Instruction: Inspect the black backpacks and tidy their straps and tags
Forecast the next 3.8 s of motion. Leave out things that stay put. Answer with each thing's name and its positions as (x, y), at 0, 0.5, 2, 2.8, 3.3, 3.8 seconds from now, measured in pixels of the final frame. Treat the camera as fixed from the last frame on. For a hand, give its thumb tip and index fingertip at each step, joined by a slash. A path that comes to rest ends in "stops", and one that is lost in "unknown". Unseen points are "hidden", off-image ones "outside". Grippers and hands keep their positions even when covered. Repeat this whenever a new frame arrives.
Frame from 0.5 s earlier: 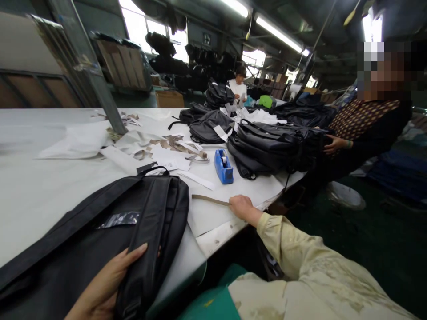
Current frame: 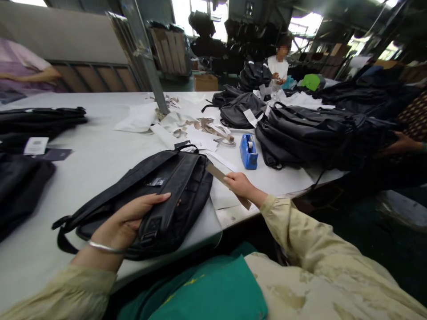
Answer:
black backpack: (150, 197) (149, 196) (136, 202) (135, 202) (141, 205) (140, 204)
white and brown paper strip: (225, 182) (198, 217) (174, 200) (171, 200) (161, 202) (166, 204)
left hand: (172, 201)/(177, 200) (178, 200)/(180, 199) (184, 206)/(179, 207) (178, 206)/(170, 214) (175, 205)/(169, 219) (173, 205)/(173, 213)
right hand: (224, 182)/(224, 187) (172, 205)/(173, 207) (176, 198)/(172, 195) (171, 198)/(172, 195) (166, 192)/(170, 196) (163, 201)/(164, 200)

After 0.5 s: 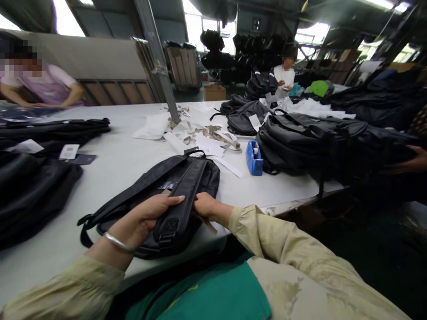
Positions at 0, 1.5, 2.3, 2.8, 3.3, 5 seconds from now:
black backpack: (160, 197) (149, 203) (148, 203) (153, 206) (152, 205) hidden
white and brown paper strip: (204, 220) (182, 202) (180, 203) (171, 204) (175, 205) (203, 220)
left hand: (186, 203)/(188, 201) (191, 209)/(187, 209) (186, 208)/(179, 216) (183, 208)/(177, 221) (182, 207)/(181, 214) unknown
right hand: (181, 207)/(181, 209) (184, 200)/(181, 197) (180, 201)/(180, 198) (176, 194)/(179, 199) (172, 203)/(174, 202) (184, 208)/(186, 211)

